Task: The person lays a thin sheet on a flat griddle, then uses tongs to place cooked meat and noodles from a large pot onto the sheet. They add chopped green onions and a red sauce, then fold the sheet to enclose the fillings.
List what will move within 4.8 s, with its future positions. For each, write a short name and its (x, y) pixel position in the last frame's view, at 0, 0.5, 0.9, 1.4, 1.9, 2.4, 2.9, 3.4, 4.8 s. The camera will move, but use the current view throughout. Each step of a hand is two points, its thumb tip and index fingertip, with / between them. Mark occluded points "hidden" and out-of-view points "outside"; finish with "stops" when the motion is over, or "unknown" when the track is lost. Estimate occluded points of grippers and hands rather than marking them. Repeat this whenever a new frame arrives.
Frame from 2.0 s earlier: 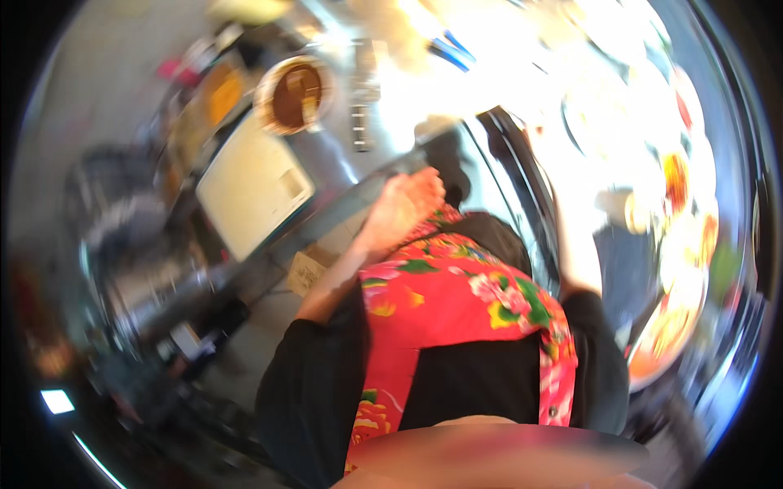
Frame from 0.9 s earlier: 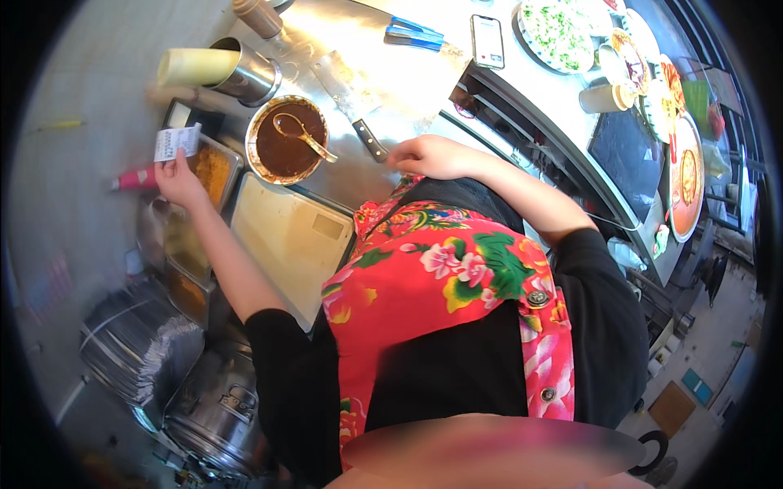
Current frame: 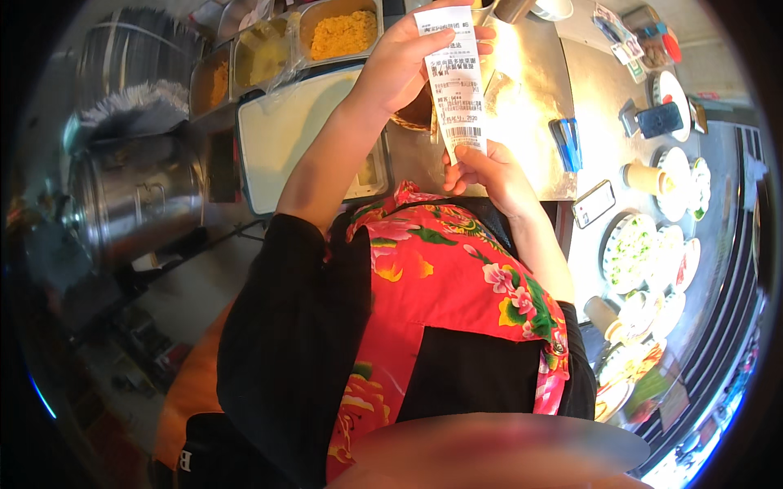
printed paper receipt: (454, 81) outside hidden hidden hidden hidden hidden hidden hidden
left hand: (450, 32)/(464, 7) outside unknown
right hand: (460, 148)/(447, 161) (462, 92)/(452, 95) (486, 136)/(477, 138) (466, 146)/(457, 147) (420, 179)/(419, 195) (497, 255)/(488, 238) (445, 324)/(441, 311) (452, 322)/(449, 309) (451, 432)/(450, 428)

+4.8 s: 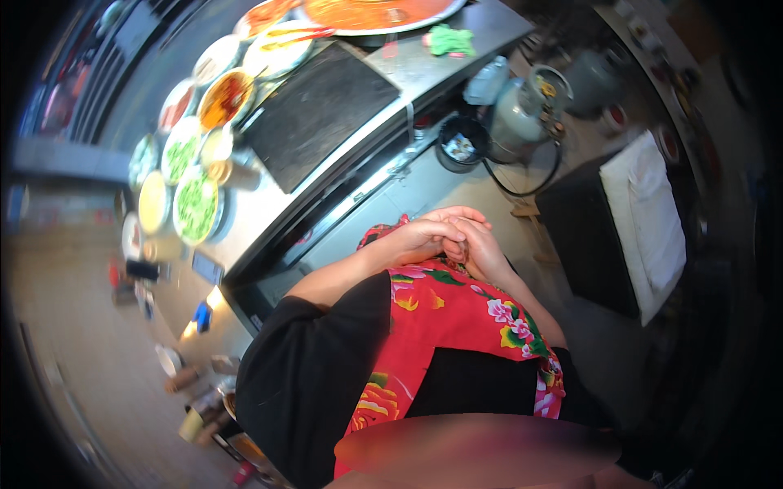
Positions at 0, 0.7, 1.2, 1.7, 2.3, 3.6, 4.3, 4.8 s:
white cover cloth: (648, 220) (648, 220) (624, 269) (610, 291) (631, 261) (645, 274) stops
thin round wrapper sheet: hidden hidden hidden (648, 311) (648, 311) (646, 269) (694, 199) (506, 175)
left hand: (459, 234)/(478, 219) (541, 187)/(553, 188) (542, 216)/(552, 218) (588, 186)/(599, 190) (580, 271)/(590, 279) (685, 238)/(679, 239) (691, 149)/(692, 160) (456, 176)/(460, 165)
right hand: (454, 217)/(442, 233) (614, 222)/(606, 220) (668, 320)/(668, 329) (565, 346)/(566, 333) (620, 310)/(623, 306) (658, 300)/(655, 298) (733, 232)/(730, 222) (547, 142)/(538, 142)

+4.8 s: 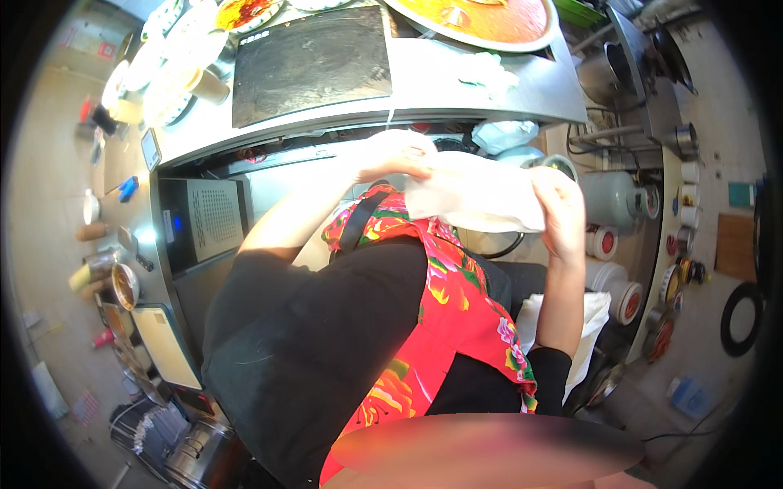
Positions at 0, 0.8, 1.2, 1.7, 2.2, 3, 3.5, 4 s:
thin round wrapper sheet: (477, 192) (314, 27) (334, 32) stops
thin round wrapper sheet: (545, 383) (545, 383) (545, 383) (545, 383) (545, 383) (561, 379) (548, 381) (577, 405)
left hand: (426, 172)/(432, 162) (281, 48)/(278, 51) (269, 76)/(269, 69) (422, 90)/(429, 78) (581, 355)/(587, 356) (583, 382)/(582, 380) (573, 365)/(574, 363) (609, 405)/(609, 400)
right hand: (534, 180)/(523, 176) (351, 58)/(356, 49) (353, 133)/(349, 103) (561, 331)/(560, 329) (553, 376)/(553, 378) (569, 396)/(564, 395) (548, 400)/(547, 394) (592, 439)/(593, 435)

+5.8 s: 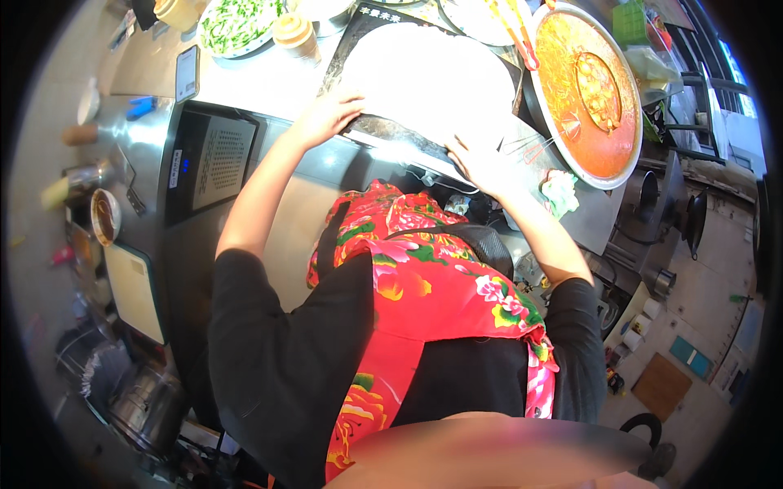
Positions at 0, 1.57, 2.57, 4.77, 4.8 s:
thin round wrapper sheet: (440, 86) (444, 78) (448, 72) (417, 103) (417, 103)
red-handled tongs: (516, 31) (617, 106) (627, 104) (482, 29) (482, 29)
piece of saucy cooked meat: hidden (595, 98) (607, 83) (423, 94) (423, 94)
left hand: (353, 114)/(360, 106) (516, 146)/(513, 145) (446, 142)/(453, 124) (297, 175)/(297, 173) (297, 176)/(297, 175)
right hand: (451, 157)/(450, 140) (623, 117)/(624, 113) (641, 126)/(638, 123) (363, 105)/(376, 109) (350, 122)/(363, 126)

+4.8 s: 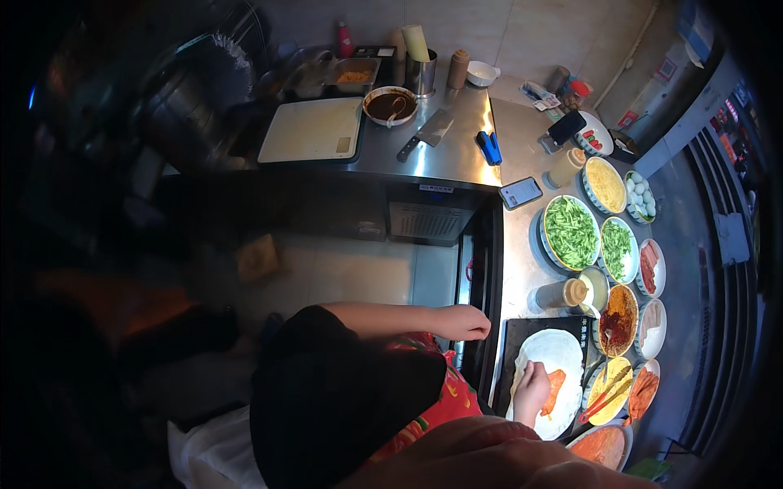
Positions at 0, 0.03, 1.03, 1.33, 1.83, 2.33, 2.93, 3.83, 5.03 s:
left hand: (480, 340)/(478, 338) (480, 341)/(477, 339) (416, 379)/(418, 379) (398, 358)/(403, 357) (376, 334)/(382, 331) (365, 343)/(370, 341) (374, 341)/(374, 339) (374, 347)/(378, 343) (473, 380)/(478, 385)
right hand: (535, 364)/(533, 372) (522, 361)/(520, 369) (408, 337)/(398, 344) (404, 324)/(391, 329) (448, 372)/(447, 374) (491, 393)/(490, 396) (488, 393)/(489, 396) (470, 378)/(474, 379) (500, 422)/(506, 411)

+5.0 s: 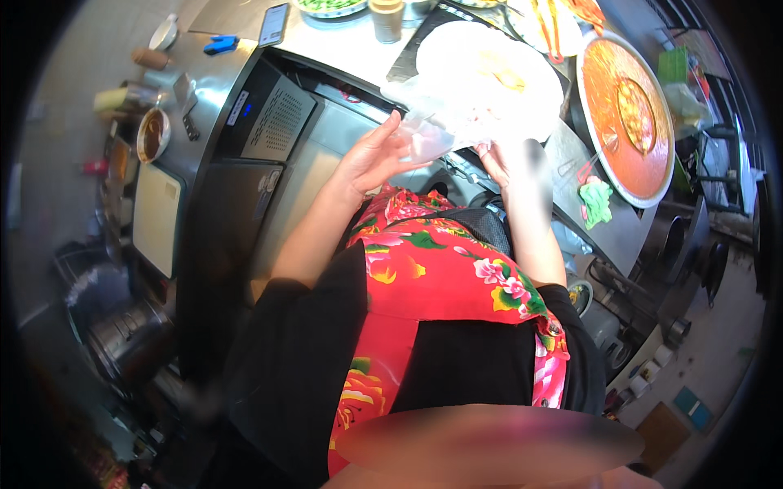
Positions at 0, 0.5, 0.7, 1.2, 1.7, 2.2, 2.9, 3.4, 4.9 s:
red-handled tongs: (548, 28) (548, 28) (548, 28) (548, 28) (548, 28) (548, 28) (548, 28) hidden (503, 130)
piece of saucy cooked meat: (503, 72) (503, 72) (503, 72) (503, 72) (503, 72) (503, 72) (503, 72) (468, 101) (450, 92)
left hand: (406, 121)/(424, 119) (469, 125)/(466, 115) (455, 109)/(449, 105) (483, 108)/(471, 98) (494, 113)/(495, 125) (462, 122)/(463, 116) (436, 33)/(441, 36) (461, 91)/(461, 79) (450, 72)/(452, 56)
right hand: (480, 114)/(471, 102) (512, 147)/(500, 135) (512, 144)/(502, 143) (514, 130)/(506, 138) (495, 116)/(492, 118) (481, 118)/(484, 114) (438, 95)/(439, 96) (524, 107)/(529, 83) (521, 156)/(527, 131)

